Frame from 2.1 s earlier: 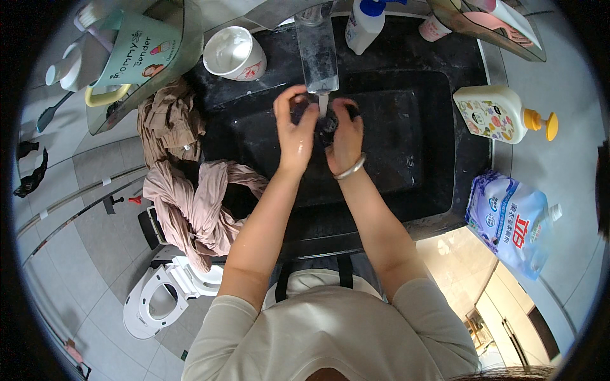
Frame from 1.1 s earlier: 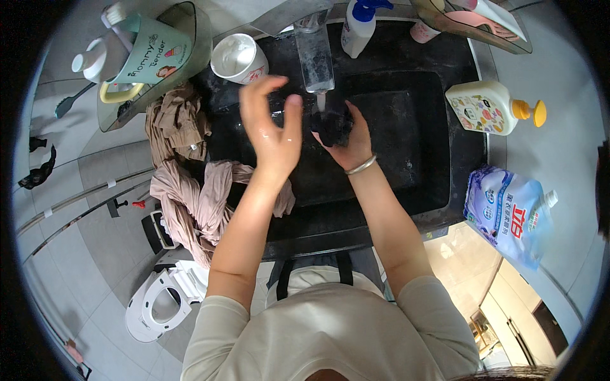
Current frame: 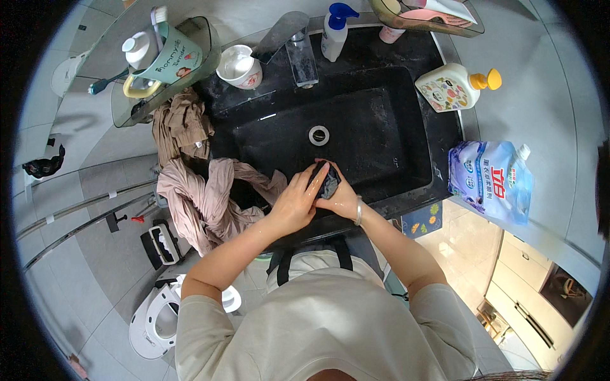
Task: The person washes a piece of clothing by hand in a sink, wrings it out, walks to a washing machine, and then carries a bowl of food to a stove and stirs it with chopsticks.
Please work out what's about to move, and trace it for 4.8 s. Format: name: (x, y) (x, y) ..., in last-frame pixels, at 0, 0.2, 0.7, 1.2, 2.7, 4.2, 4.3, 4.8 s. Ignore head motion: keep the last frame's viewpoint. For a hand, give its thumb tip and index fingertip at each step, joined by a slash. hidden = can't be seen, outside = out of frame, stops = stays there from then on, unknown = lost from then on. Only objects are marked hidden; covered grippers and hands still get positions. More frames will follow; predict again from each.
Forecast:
dark navy garment: (326, 181) (330, 182) (339, 173) (337, 171) (340, 176) (338, 176) (333, 187) (328, 194)
left hand: (312, 204)/(326, 165) (310, 197)/(335, 174) (329, 173)/(334, 160) (333, 181)/(329, 163) (318, 195)/(326, 164) (346, 185)/(343, 181) (340, 191)/(338, 189) (306, 196)/(326, 174)
right hand: (312, 203)/(318, 162) (321, 202)/(321, 193) (324, 186)/(326, 174) (334, 174)/(334, 159) (335, 189)/(335, 190) (345, 175)/(333, 163) (343, 186)/(325, 173) (319, 189)/(317, 187)

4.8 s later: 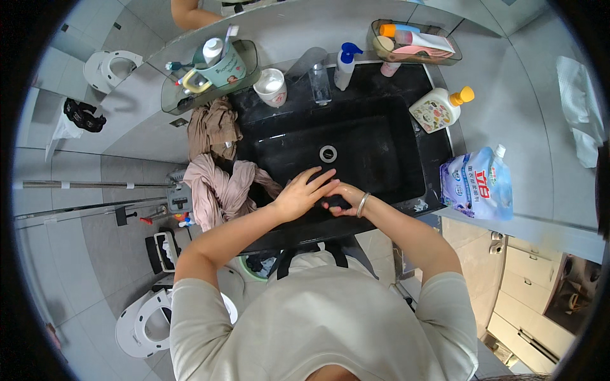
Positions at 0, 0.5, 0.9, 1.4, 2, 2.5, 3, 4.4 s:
dark navy garment: (334, 198) (316, 188) (317, 193) (320, 168) (454, 255) (499, 265) (521, 280) (502, 366)
left hand: (315, 198)/(334, 177) (316, 195)/(316, 188) (321, 202)/(314, 200) (309, 184)/(305, 156) (447, 256)/(446, 251) (497, 265)/(495, 262) (521, 277)/(521, 275) (507, 359)/(505, 359)
right hand: (327, 193)/(325, 192) (325, 188)/(320, 171) (325, 186)/(324, 176) (327, 187)/(332, 170) (451, 263)/(462, 253) (497, 273)/(501, 268) (519, 282)/(519, 284) (498, 371)/(500, 368)

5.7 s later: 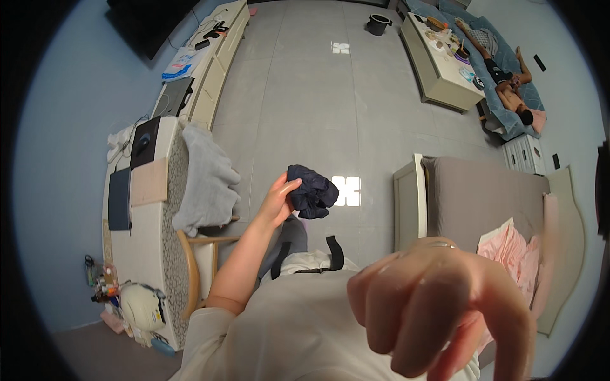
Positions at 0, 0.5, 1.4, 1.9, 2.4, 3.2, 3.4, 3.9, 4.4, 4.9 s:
dark navy garment: (312, 192) (350, 48) outside outside outside outside outside outside outside outside
left hand: (299, 178)/(305, 172) (347, 39)/(350, 41) outside outside outside outside outside outside outside outside

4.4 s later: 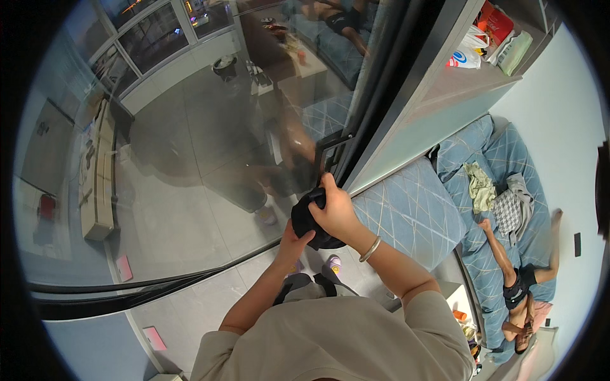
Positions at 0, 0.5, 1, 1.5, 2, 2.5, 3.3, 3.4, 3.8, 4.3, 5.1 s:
dark navy garment: (309, 219) (266, 228) (261, 244) (285, 220) (221, 165) (195, 128) (119, 177) (109, 185) (100, 199) (102, 217) (113, 227)
black-framed sliding glass door: (200, 148) (150, 159) (104, 222) (93, 281) stops
round washing machine door: hidden hidden hidden (101, 232) (101, 232) (101, 232) (101, 232) (101, 232) (101, 232) (97, 237) (117, 246)
left hand: (314, 232)/(305, 214) (297, 246)/(289, 230) (285, 250)/(277, 238) (250, 203)/(258, 199) (205, 148)/(208, 152) (164, 141)/(169, 145) (129, 177)/(129, 180) (117, 189)/(117, 190) (97, 199)/(98, 205) (105, 208)/(106, 213) (119, 235)/(119, 241)
right hand: (313, 202)/(322, 184) (264, 236)/(267, 212) (258, 251)/(244, 229) (300, 194)/(301, 182) (219, 152)/(224, 154) (208, 97)/(210, 96) (107, 169)/(107, 173) (100, 175)/(101, 178) (103, 196)/(102, 200) (102, 211)/(98, 213) (111, 224)/(113, 225)

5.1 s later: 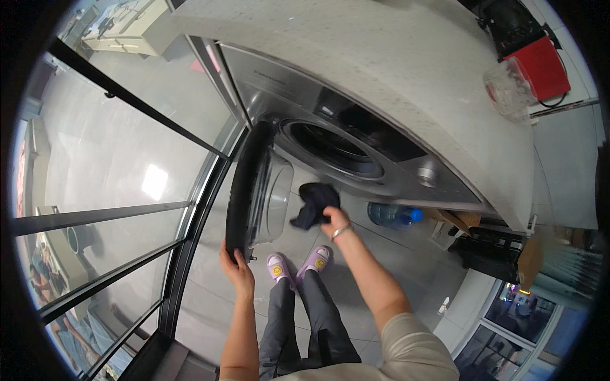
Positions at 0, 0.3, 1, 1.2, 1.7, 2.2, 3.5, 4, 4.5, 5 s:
round washing machine door: (255, 193) (260, 192) (322, 170) hidden hidden hidden hidden hidden hidden hidden
left hand: (235, 252)/(226, 242) (242, 255)/(234, 243) (352, 218)/(334, 198) (365, 201)/(347, 180) (351, 201)/(341, 195) (363, 201)/(357, 190) unknown
right hand: (324, 206)/(322, 202) (339, 157)/(337, 156) (400, 248)/(387, 236) (426, 241)/(413, 225) (482, 197)/(455, 172) (482, 187)/(449, 160) unknown

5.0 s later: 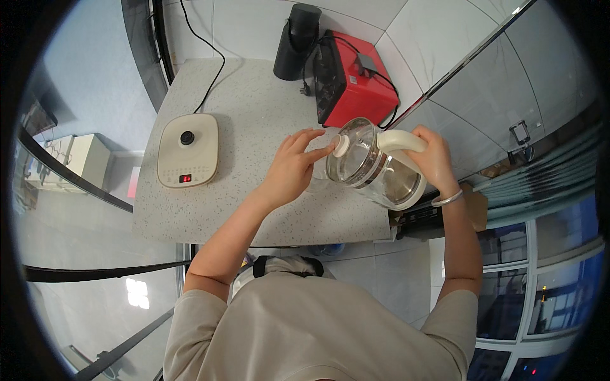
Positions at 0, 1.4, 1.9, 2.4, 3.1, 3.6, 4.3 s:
glass kettle with cream handle: (375, 166) (374, 166) (374, 164) (374, 163) (385, 159) (205, 105) (173, 112)
left hand: (307, 161)/(334, 146) (314, 158)/(331, 150) (314, 157)/(331, 148) (313, 156)/(331, 148) (271, 144)/(278, 127) (176, 176)/(177, 164) (155, 182)/(156, 174)
right hand: (405, 147)/(411, 141) (402, 145)/(409, 139) (402, 144)/(408, 137) (402, 145)/(408, 138) (430, 166)/(431, 164) (273, 98)/(283, 94) (216, 108)/(226, 111)

